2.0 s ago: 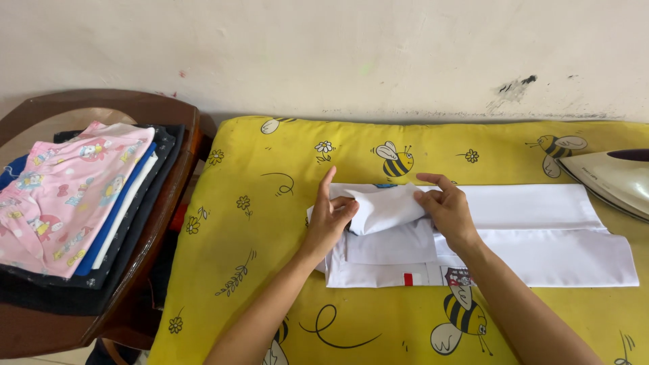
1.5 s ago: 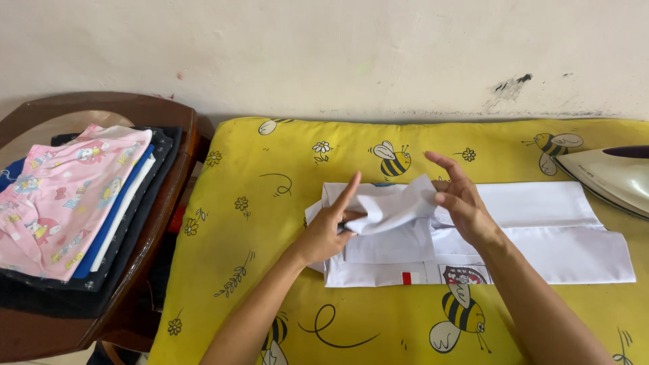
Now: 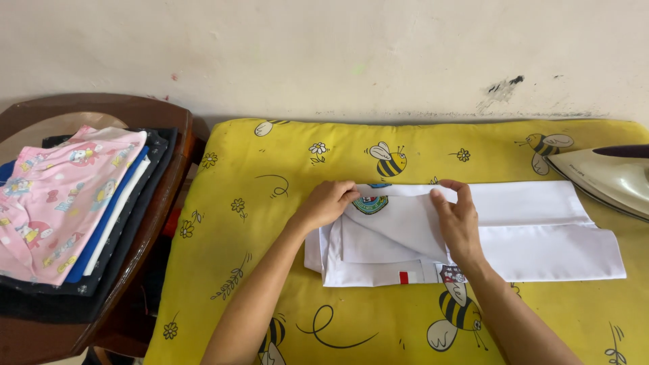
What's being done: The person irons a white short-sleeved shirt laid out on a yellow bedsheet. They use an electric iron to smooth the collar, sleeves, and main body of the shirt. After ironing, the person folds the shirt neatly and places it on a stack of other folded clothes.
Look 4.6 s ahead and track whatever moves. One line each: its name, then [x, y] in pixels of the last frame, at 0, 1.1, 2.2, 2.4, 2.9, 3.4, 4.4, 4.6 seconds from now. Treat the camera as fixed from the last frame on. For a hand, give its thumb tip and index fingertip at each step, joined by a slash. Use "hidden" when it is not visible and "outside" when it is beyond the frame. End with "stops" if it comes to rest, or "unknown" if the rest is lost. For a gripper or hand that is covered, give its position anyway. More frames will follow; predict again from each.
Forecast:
white short-sleeved shirt: [458, 233] [453, 230] [398, 233] [389, 232] [397, 224] [388, 235] stops
left hand: [358, 195]/[356, 200] [441, 240]/[436, 198] [306, 193]/[335, 191] [354, 210]/[347, 197] [383, 203]/[373, 179] [342, 232]/[318, 200] [394, 238]/[378, 201] [394, 241]/[378, 203]
right hand: [437, 190]/[440, 186] [563, 214]/[603, 222] [363, 209]/[375, 183] [354, 231]/[354, 204] [404, 285]/[413, 260] [404, 305]/[422, 278] [406, 232]/[421, 199] [417, 240]/[429, 208]

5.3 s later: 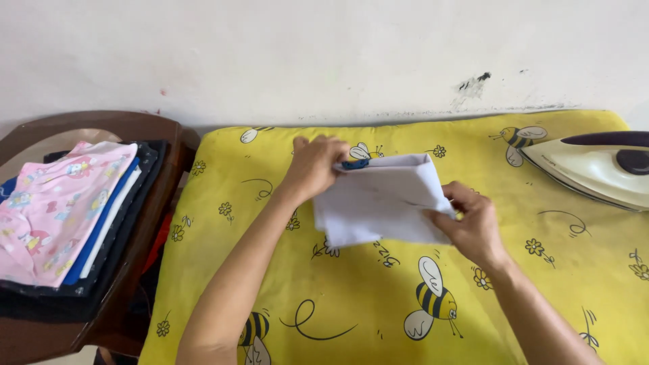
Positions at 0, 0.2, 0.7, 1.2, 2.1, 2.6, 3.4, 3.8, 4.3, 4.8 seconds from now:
white short-sleeved shirt: [383, 201] [412, 174] [405, 222] [409, 215] [403, 215] [405, 217] [406, 220] [408, 218] [408, 218] [402, 220]
cream and purple electric iron: [602, 168] [602, 168] [602, 168] [602, 168] [602, 168] [602, 168] [602, 168] [602, 168] [602, 168] [564, 213]
left hand: [336, 169]/[339, 169] [351, 128]/[355, 137] [350, 196]/[344, 183] [362, 173]/[354, 151] [358, 270]/[337, 231] [361, 276]/[341, 236] [359, 278]/[337, 239] [390, 256]/[391, 220] [418, 242]/[401, 210] [424, 239]/[408, 208]
right hand: [428, 216]/[430, 198] [447, 223]/[430, 217] [447, 204]/[450, 193] [444, 166]/[450, 171] [353, 165]/[359, 163] [352, 169]/[360, 163] [459, 277]/[466, 292] [463, 245]/[481, 221] [494, 187]/[520, 157] [571, 172]/[569, 138]

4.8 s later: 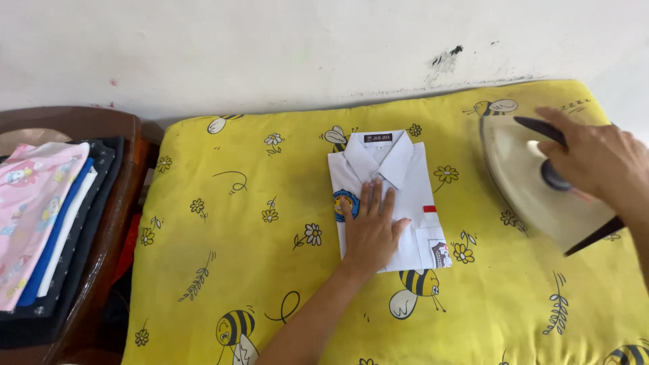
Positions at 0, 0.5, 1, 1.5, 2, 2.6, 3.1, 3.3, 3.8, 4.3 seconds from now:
white short-sleeved shirt: [385, 203] [389, 200] [389, 203] [386, 203] [389, 201] [389, 201] [393, 201] [392, 201] [289, 225] outside
cream and purple electric iron: [542, 185] [453, 187] [513, 259] [370, 210] [394, 246] [536, 190] [536, 124] [536, 124] hidden hidden
left hand: [408, 220]/[391, 190] [399, 216]/[381, 184] [353, 240]/[339, 212] [344, 271]/[337, 234] [316, 257]/[300, 239] [379, 306]/[389, 285] [400, 264]/[392, 254] [396, 251]/[388, 243] [253, 270]/[247, 251] outside
right hand: [545, 143]/[543, 110] [456, 147]/[448, 129] [509, 216]/[499, 182] [363, 178]/[350, 156] [385, 253]/[393, 233] [548, 173]/[542, 157] [412, 152]/[428, 145] [431, 169]/[443, 198] [322, 182]/[322, 174] [17, 154]/[44, 134]

